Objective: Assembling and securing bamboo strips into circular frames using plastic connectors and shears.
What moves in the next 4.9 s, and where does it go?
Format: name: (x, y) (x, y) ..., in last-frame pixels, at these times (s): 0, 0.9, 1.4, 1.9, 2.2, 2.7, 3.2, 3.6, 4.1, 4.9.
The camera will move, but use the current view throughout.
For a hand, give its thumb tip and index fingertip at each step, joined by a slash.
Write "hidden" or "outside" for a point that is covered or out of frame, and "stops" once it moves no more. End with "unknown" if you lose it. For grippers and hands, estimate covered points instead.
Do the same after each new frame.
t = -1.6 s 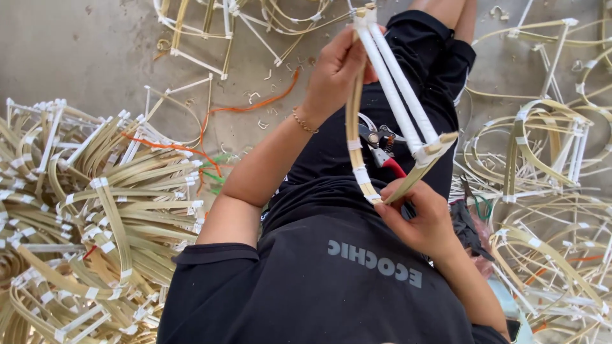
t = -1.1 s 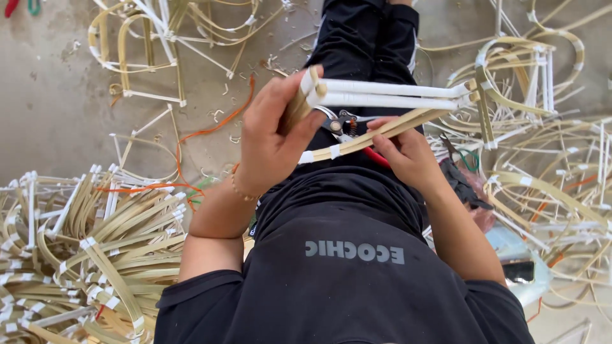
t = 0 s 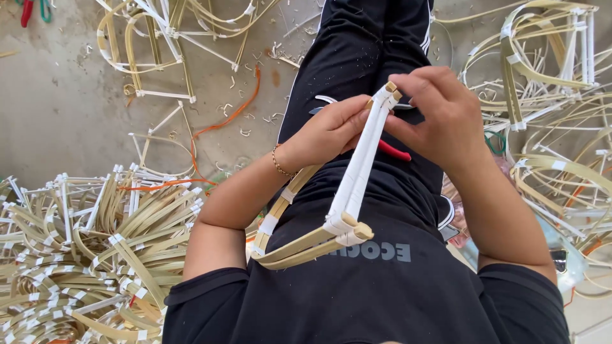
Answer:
U-shaped bamboo frame with white crossbars: (330, 191) (307, 199) (326, 210) (323, 194) (318, 169) (375, 91) (339, 82) (401, 88) (400, 89) (396, 75)
red-handled pruning shears: (373, 139) (405, 125) (403, 162) (398, 154) (398, 135) (390, 147) stops
dark gray cloth with red trim: (484, 169) (484, 169) (484, 169) (484, 169) (484, 169) (484, 169) (509, 141) (365, 98) (409, 55) (401, 67)
left hand: (375, 111)/(387, 121) (337, 117)/(353, 108) (352, 127)/(366, 122) (353, 127)/(367, 117) (339, 100)/(351, 76) (330, 102)/(322, 58) (322, 113)/(331, 104) (350, 119)/(362, 105) (334, 119)/(350, 96) (340, 126)/(359, 102)
right hand: (380, 115)/(396, 78) (399, 165)/(402, 140) (400, 198)/(401, 138) (397, 177)/(394, 145) (414, 162)/(418, 123) (510, 158)/(514, 155) (515, 144)/(519, 128) (357, 101)/(360, 104) (406, 21)/(412, 16) (446, 14)/(450, 24)

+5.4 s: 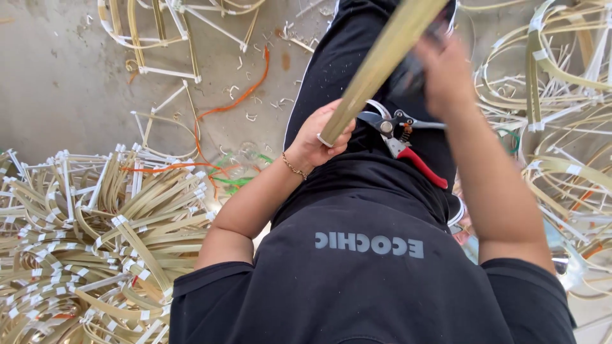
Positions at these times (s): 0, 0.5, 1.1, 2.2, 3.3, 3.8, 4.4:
U-shaped bamboo frame with white crossbars: (387, 53) (406, 49) (357, 52) (428, 62) (387, 75) (421, 79) (416, 110)
dark gray cloth with red trim: (416, 62) (409, 78) (397, 102) (450, 64) (381, 115) (382, 75) (381, 82)
left hand: (344, 108)/(360, 101) (355, 116)/(370, 100) (308, 56)/(310, 43) (356, 127)/(375, 108) (368, 97)/(383, 89) (368, 110)/(383, 90) (368, 107)/(381, 90)
right hand: (420, 39)/(424, 29) (431, 11)/(434, 9) (386, 100)/(371, 83) (439, 22)/(448, 23) (386, 78)/(398, 63) (384, 70)/(389, 68) (380, 68)/(383, 69)

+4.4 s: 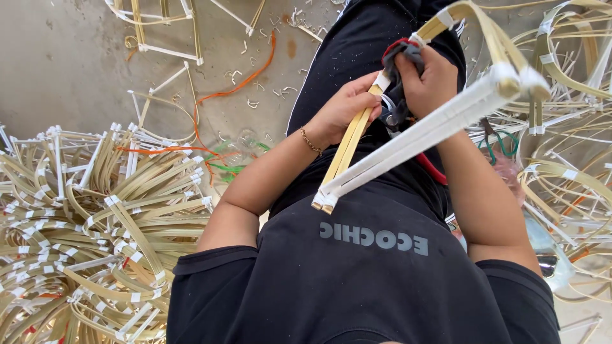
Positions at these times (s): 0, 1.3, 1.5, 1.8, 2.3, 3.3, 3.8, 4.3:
U-shaped bamboo frame with white crossbars: (564, 62) (560, 67) (547, 47) (426, 86) (409, 102) (457, 126) (510, 140) (420, 71)
dark gray cloth with red trim: (402, 72) (483, 183) stops
left hand: (381, 99)/(395, 83) (351, 67)/(361, 65) (344, 51)/(359, 52) (360, 43)/(366, 29) (353, 57)/(361, 38) (367, 160)/(385, 107) (350, 102)/(368, 81) (382, 107)/(397, 91)
right hand: (397, 59)/(400, 60) (561, 88)/(566, 83) (579, 83)/(579, 88) (401, 142)/(409, 135) (445, 123)/(436, 103) (456, 110)/(443, 98) (535, 89)/(522, 72) (510, 126)/(513, 122)

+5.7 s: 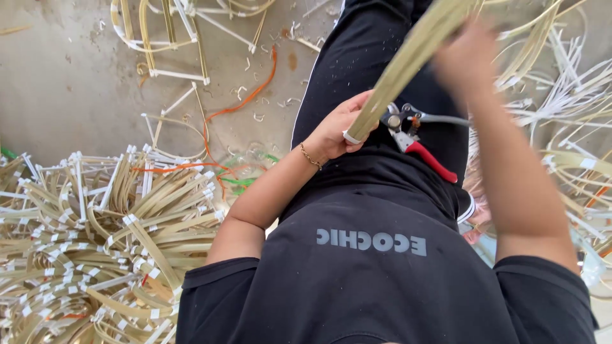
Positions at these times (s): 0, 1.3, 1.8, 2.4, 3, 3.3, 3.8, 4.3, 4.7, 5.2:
U-shaped bamboo frame with white crossbars: (411, 57) (441, 62) (454, 56) (362, 73) (421, 91) (394, 95) (409, 104) (385, 83) (401, 59) hidden
dark gray cloth with red trim: (445, 62) (400, 81) (482, 22) (412, 80) (416, 53) (398, 113) (423, 68) (463, 182) stops
left hand: (372, 112)/(387, 91) (377, 109)/(386, 94) (372, 121)/(389, 90) (374, 108)/(388, 83) (373, 106)/(384, 79) (379, 107)/(394, 89) (376, 98)/(392, 78) (361, 128)/(379, 129) (316, 75)/(344, 70) (255, 21)/(268, 16)
right hand: (412, 46)/(424, 41) (397, 73)/(404, 62) (456, 13)/(465, 11) (403, 62)/(415, 49) (414, 49)/(423, 48) (396, 65)/(406, 51) (433, 54)/(430, 48) (450, 116)/(484, 58) (440, 75)/(428, 88) (519, 66)/(526, 50)

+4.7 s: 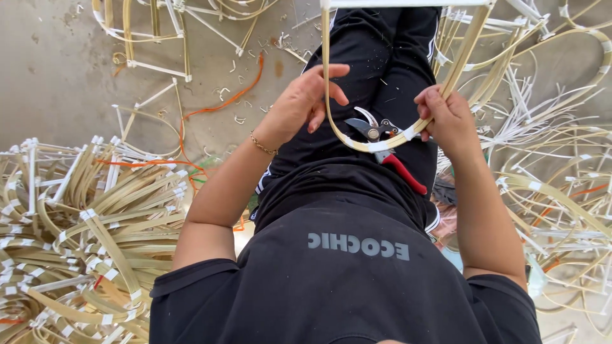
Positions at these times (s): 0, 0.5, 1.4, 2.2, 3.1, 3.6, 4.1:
U-shaped bamboo frame with white crossbars: hidden hidden (497, 42) (386, 109) (358, 123) (308, 132) (299, 150)
red-handled pruning shears: (384, 145) (384, 145) (384, 145) (384, 145) (384, 145) (390, 139) (435, 141)
left hand: (319, 76)/(345, 75) (260, 17)/(273, 15) (331, 63)/(344, 69) (308, 50)/(323, 81) (307, 45)/(301, 18) (317, 48)/(334, 57) (353, 100)/(372, 80)
right hand: (432, 90)/(419, 101) (499, 90)/(506, 77) (487, 108)/(498, 97) (423, 133)/(431, 114) (376, 179)/(393, 150) (385, 159)/(414, 112) (424, 174)/(417, 157)

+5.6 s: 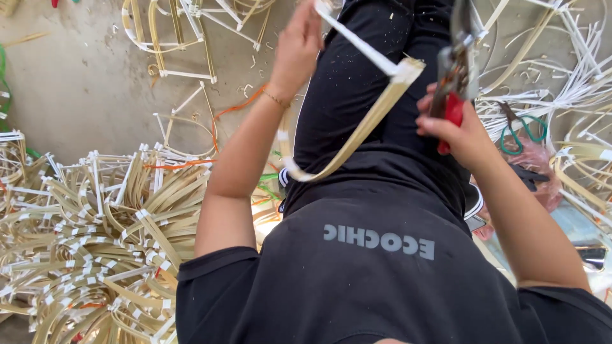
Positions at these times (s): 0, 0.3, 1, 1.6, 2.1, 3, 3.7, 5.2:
U-shaped bamboo frame with white crossbars: (344, 100) (358, 105) (342, 163) (341, 159) (347, 153) (405, 60) (483, 111) (438, 64)
red-handled pruning shears: (454, 76) (475, 52) (444, 128) (431, 118) (406, 125) stops
dark gray cloth with red trim: (528, 177) (528, 177) (528, 177) (528, 177) (528, 177) (528, 177) (528, 177) (427, 22)
left hand: (321, 29)/(327, 14) (302, 31)/(323, 27) (382, 91)/(380, 104) (379, 87)/(383, 95) (381, 91)/(392, 91) unknown
right hand: (427, 122)/(432, 90) (427, 93)/(440, 58) (437, 177)/(437, 113) (428, 164)/(436, 104) (391, 80)/(406, 64) (420, 103)/(424, 97) (450, 94)/(442, 63) (418, 32)/(437, 23)

